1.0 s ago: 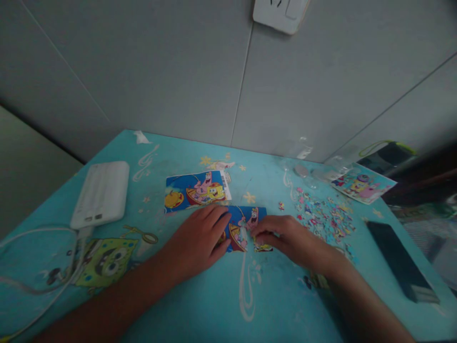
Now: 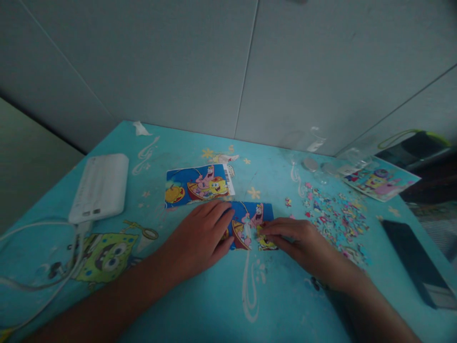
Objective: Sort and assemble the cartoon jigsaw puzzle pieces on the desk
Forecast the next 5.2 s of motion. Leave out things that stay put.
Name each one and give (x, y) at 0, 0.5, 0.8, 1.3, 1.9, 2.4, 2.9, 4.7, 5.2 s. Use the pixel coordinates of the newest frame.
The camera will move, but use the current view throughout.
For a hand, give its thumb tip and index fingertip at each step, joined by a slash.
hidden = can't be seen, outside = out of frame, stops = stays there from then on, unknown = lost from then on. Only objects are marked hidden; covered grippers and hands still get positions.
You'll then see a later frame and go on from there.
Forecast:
small pink jigsaw piece: (263, 230) (262, 233) (257, 229) (255, 234) (256, 238) (251, 237) (251, 237) hidden hidden
right hand: (270, 239)/(259, 237) (268, 235)/(259, 234) (262, 233)/(255, 229) (262, 236)/(259, 232) (261, 241)/(259, 240) (255, 240)/(256, 239) (257, 240)/(255, 238) (261, 238)/(262, 239) (310, 227)/(300, 223)

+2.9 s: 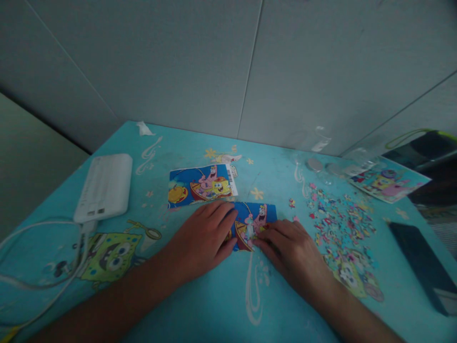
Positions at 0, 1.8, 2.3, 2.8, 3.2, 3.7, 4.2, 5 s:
small multicolored jigsaw piece: hidden hidden hidden hidden (366, 235) (366, 238) (325, 240) (261, 247)
right hand: (260, 242)/(259, 240) (265, 239)/(266, 241) (315, 229)/(305, 225) (370, 236)/(367, 233) (367, 238)/(365, 237) (371, 242)/(371, 242) (336, 254)/(327, 244) (267, 255)/(262, 243)

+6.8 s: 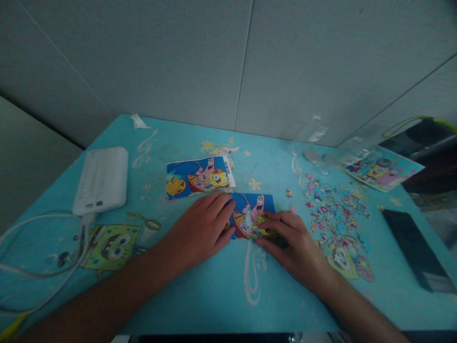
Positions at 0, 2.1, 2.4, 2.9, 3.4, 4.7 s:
small pale pink jigsaw piece: hidden (356, 221) (352, 217) (259, 219) (266, 221) (251, 222)
right hand: (261, 241)/(260, 228) (361, 225)/(355, 222) (354, 225)/(347, 216) (263, 222)/(257, 222) (269, 223)/(260, 215) (254, 227)/(246, 220)

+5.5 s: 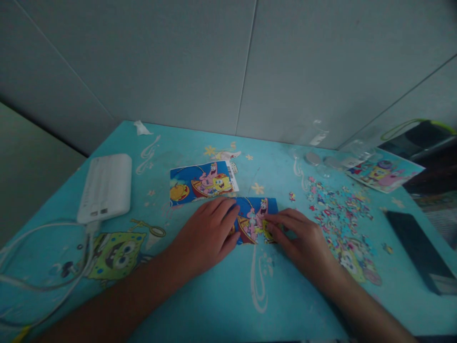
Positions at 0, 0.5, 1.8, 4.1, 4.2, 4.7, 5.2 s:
small pale pink jigsaw piece: (263, 220) (255, 230) (256, 226) hidden hidden hidden hidden
small yellow jigsaw piece: hidden hidden hidden (355, 206) (360, 202) (308, 226) (272, 222)
left hand: (238, 231)/(242, 210) (238, 232)/(242, 210) (238, 232)/(242, 210) (228, 233)/(239, 210) (231, 233)/(239, 209) (235, 230)/(242, 209) (237, 231)/(242, 209)
right hand: (271, 226)/(264, 221) (260, 235)/(255, 231) (263, 231)/(255, 223) (363, 210)/(361, 212) (364, 207)/(357, 207) (315, 222)/(307, 216) (285, 228)/(270, 221)

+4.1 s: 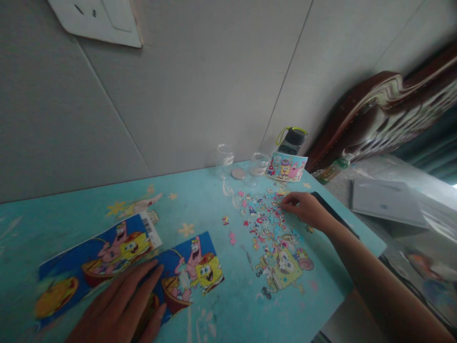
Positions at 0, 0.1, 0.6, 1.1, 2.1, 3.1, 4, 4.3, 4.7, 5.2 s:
small yellow jigsaw piece: (279, 204) (279, 200) (239, 250) (197, 270) (246, 243) (296, 196) hidden hidden hidden hidden
right hand: (284, 205)/(285, 206) (281, 204)/(280, 204) (241, 243)/(237, 238) (210, 270)/(195, 270) (251, 244)/(246, 240) (297, 200)/(294, 195) (277, 211)/(275, 207) (277, 210)/(275, 208) (278, 208)/(276, 207) (280, 204)/(279, 202)

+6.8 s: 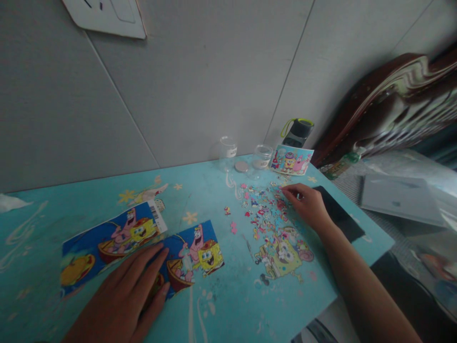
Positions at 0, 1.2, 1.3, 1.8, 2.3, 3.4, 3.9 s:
small patterned jigsaw piece: hidden hidden hidden (285, 190) (276, 236) (279, 239) (274, 232)
right hand: (286, 192)/(284, 192) (291, 191)/(289, 190) (291, 191)/(289, 190) (289, 192)/(286, 191) (282, 241)/(278, 239) (282, 244)/(282, 243) (280, 232)/(276, 234)

